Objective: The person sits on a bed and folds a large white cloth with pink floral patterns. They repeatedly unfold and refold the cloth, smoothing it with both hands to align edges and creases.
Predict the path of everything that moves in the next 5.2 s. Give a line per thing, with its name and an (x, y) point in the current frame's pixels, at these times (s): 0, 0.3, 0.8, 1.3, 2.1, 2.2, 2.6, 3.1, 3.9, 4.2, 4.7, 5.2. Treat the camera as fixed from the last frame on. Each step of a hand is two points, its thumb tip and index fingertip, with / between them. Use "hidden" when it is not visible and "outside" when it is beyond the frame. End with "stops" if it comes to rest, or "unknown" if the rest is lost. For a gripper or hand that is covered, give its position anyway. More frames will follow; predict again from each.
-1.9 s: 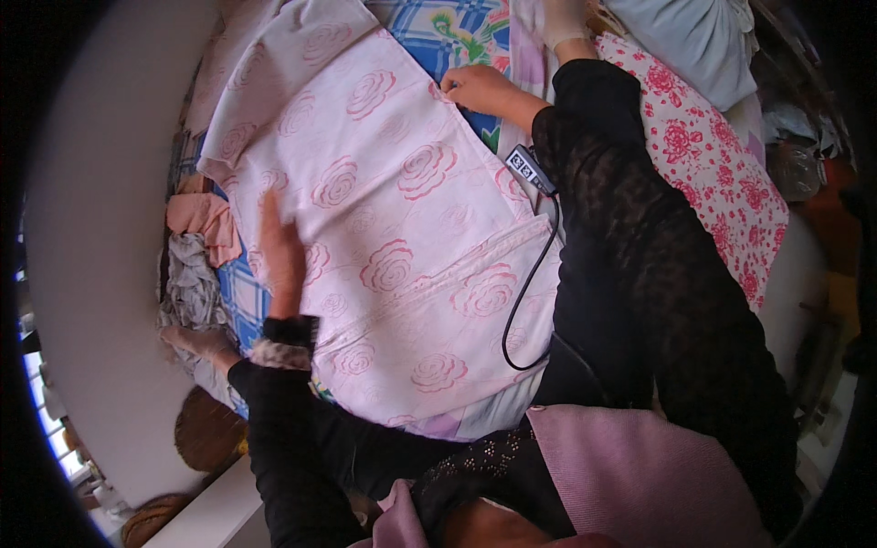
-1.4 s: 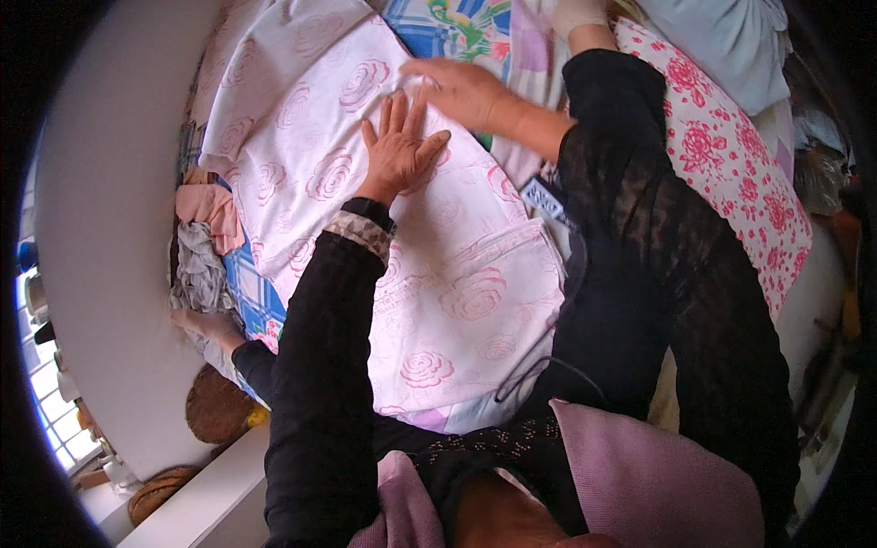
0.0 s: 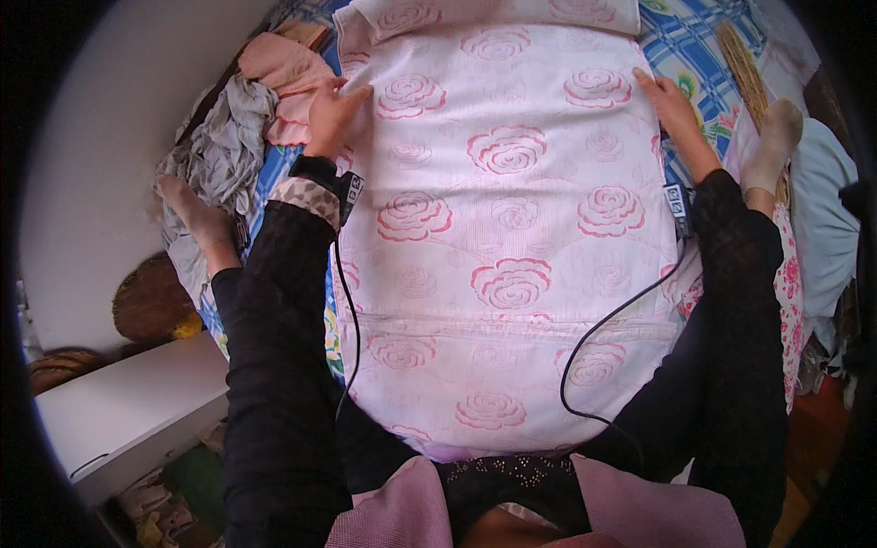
white cloth with pink rose pattern: (504, 219) (504, 214) (503, 223) (503, 223) (503, 223) (503, 223) (503, 223) (500, 233) (489, 220) (461, 291) (469, 370) (490, 175)
left hand: (365, 86)/(345, 80) (356, 74)/(344, 78) (446, 159)/(452, 115) (357, 139)/(359, 112) (443, 337)/(422, 294) (419, 325)/(391, 287) (390, 299)/(362, 270) (376, 341)/(353, 308) (317, 368)/(316, 355) (266, 403)/(268, 381) (266, 435)/(280, 426) (331, 251)/(321, 234)
right hand: (637, 78)/(647, 83) (638, 76)/(647, 84) (531, 150)/(523, 108) (610, 114)/(609, 78) (520, 352)/(525, 316) (558, 321)/(575, 285) (594, 279)/(618, 246) (549, 397)/(549, 350) (624, 361)/(622, 350) (673, 433)/(663, 421) (656, 489)/(649, 472) (655, 242)/(635, 234)

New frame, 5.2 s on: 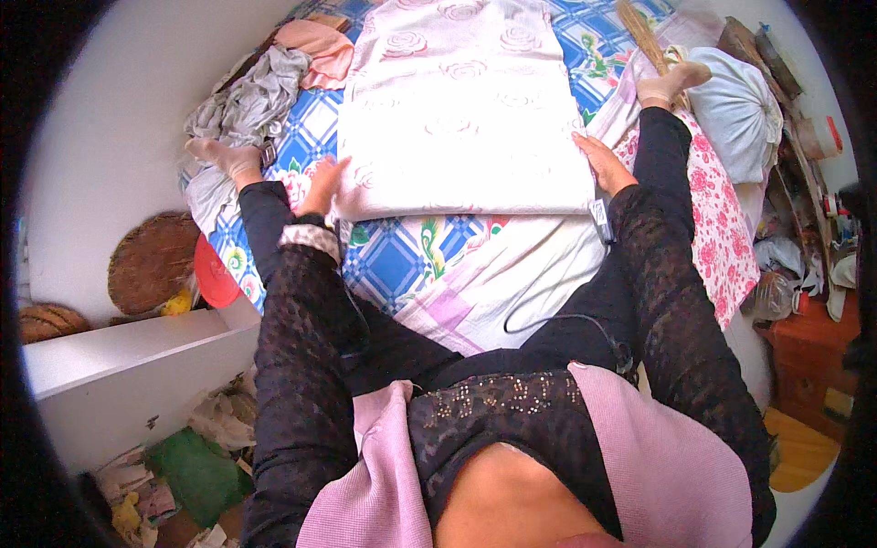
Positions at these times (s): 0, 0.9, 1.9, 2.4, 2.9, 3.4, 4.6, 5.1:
white cloth with pink rose pattern: (459, 107) (458, 105) (456, 109) (457, 120) (454, 126) (455, 126) (455, 132) (455, 125)
left hand: (345, 161)/(334, 156) (344, 199)/(343, 205) (335, 222)/(334, 225) (330, 220)/(333, 222) (332, 223)/(335, 221) (331, 224)/(333, 223) (331, 222)/(335, 222) (333, 219)/(335, 216)
right hand: (575, 124)/(564, 129) (556, 180)/(562, 176) (593, 172)/(595, 180) (593, 202)/(591, 193) (578, 214)/(588, 212) (577, 203)/(585, 204) (578, 190)/(580, 196) (575, 187)/(581, 198)

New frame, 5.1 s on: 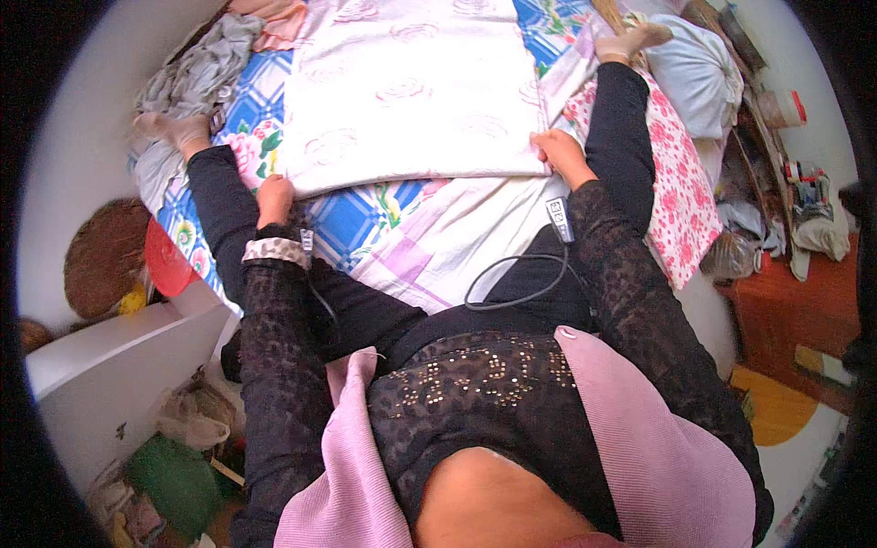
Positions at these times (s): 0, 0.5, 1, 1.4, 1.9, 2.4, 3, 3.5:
left hand: (283, 183)/(285, 180) (295, 174)/(289, 182) (297, 161)/(283, 153) (481, 126)/(491, 108) (512, 143)/(523, 124) (505, 182)/(522, 147) (494, 150)/(496, 136) (488, 138)/(490, 133)
right hand: (532, 137)/(537, 148) (532, 126)/(532, 133) (527, 128)/(525, 131) (525, 119)/(517, 123) (517, 141)/(521, 143) (525, 168)/(527, 164) (531, 145)/(532, 149) (537, 133)/(545, 131)

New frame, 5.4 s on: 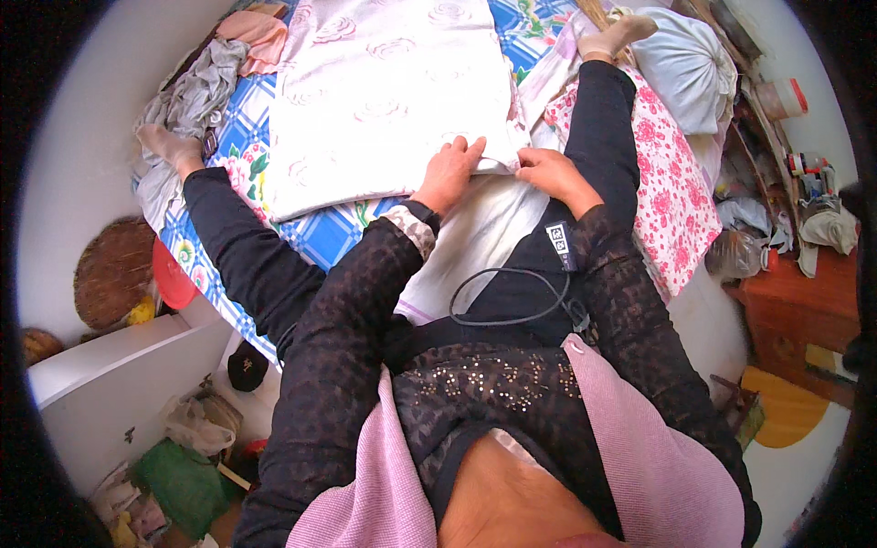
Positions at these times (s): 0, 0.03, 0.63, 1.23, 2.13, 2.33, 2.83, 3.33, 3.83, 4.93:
left hand: (476, 170)/(481, 138) (476, 171)/(483, 140) (479, 175)/(498, 145) (505, 181)/(513, 164) (317, 165)/(298, 144) (312, 165)/(294, 145) (352, 156)/(336, 132) (309, 164)/(287, 147) (440, 159)/(445, 134) (496, 132)/(515, 119)
right hand: (516, 169)/(518, 163) (514, 174)/(518, 168) (524, 158)/(528, 160) (533, 175)/(536, 173) (500, 136)/(514, 114) (508, 132)/(522, 112) (367, 169)/(370, 139) (503, 121)/(515, 102) (519, 133)/(517, 122) (511, 140)/(514, 148)

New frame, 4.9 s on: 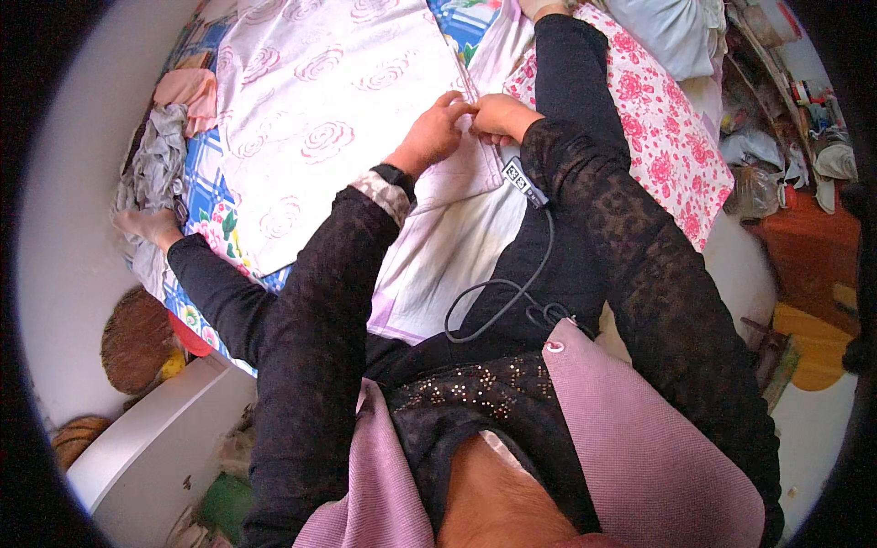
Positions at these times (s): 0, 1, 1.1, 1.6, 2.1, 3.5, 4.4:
left hand: (454, 126)/(473, 106) (478, 135)/(485, 128) (476, 133)/(483, 128) (478, 129)/(477, 128) (474, 120)/(480, 117) (472, 137)/(463, 128) (480, 167)/(471, 158)
right hand: (476, 128)/(482, 135) (480, 139)/(486, 147) (483, 138)/(488, 145) (493, 143)/(494, 144) (493, 150)/(495, 151) (478, 115)/(472, 113) (479, 126)/(469, 121)

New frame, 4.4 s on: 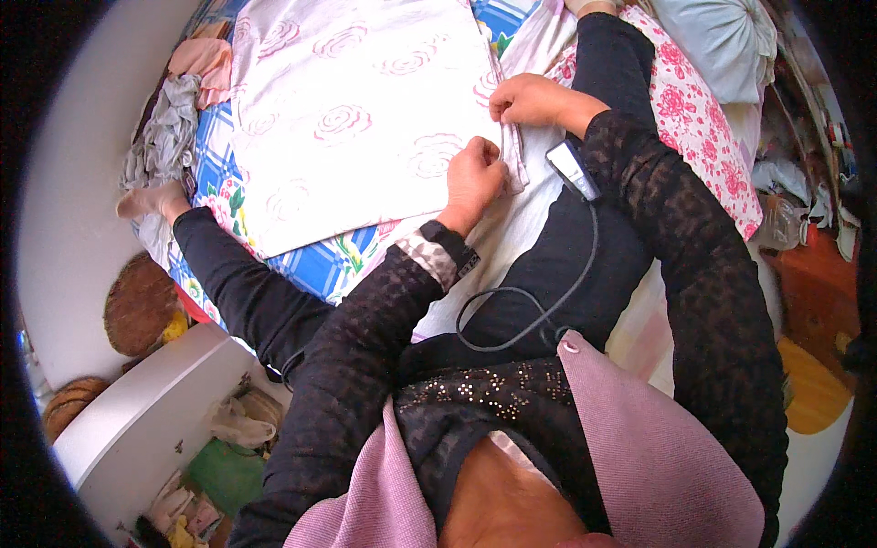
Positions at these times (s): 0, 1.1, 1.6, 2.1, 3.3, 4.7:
left hand: (503, 166)/(494, 156) (508, 143)/(490, 134) (504, 151)/(500, 146) (510, 177)/(513, 152) (504, 203)/(521, 179) (313, 160)/(291, 137)
right hand: (507, 123)/(496, 116) (504, 119)/(496, 117) (504, 110)/(503, 108) (507, 125)/(504, 110) (505, 103)/(499, 94) (455, 130)/(470, 96)

